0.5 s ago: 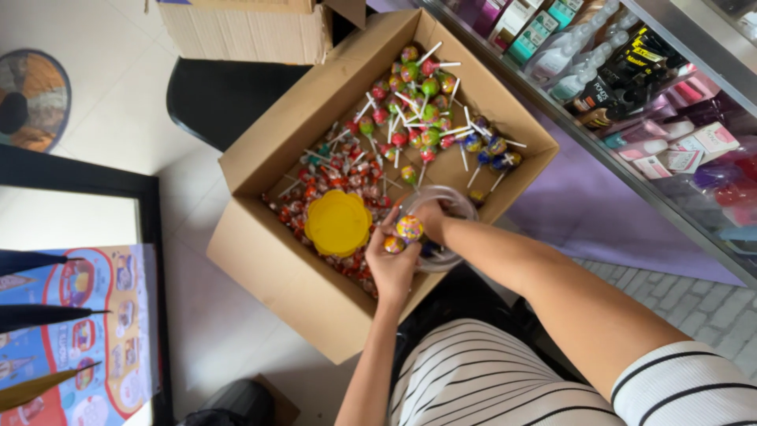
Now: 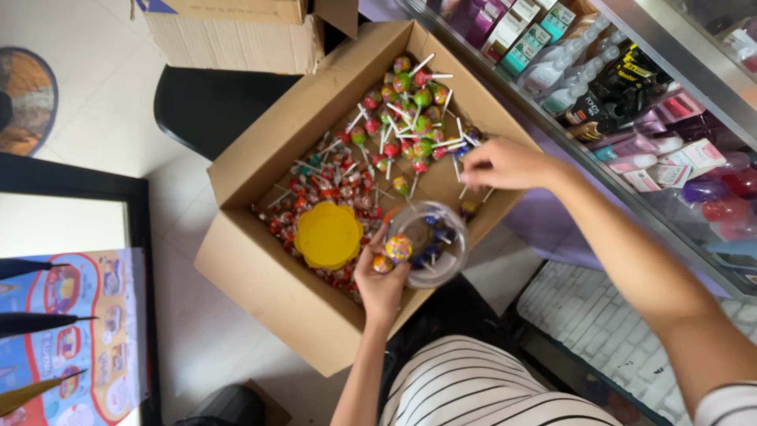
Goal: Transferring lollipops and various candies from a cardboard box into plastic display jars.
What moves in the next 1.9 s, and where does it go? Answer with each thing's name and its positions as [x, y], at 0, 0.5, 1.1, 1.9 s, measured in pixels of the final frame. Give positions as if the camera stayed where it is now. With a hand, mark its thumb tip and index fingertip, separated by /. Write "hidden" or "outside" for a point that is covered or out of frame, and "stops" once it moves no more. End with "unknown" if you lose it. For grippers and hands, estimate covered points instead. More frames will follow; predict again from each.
right hand: [463, 187]/[469, 194] [467, 182]/[464, 185] [427, 252]/[430, 250] [414, 240]/[416, 241]

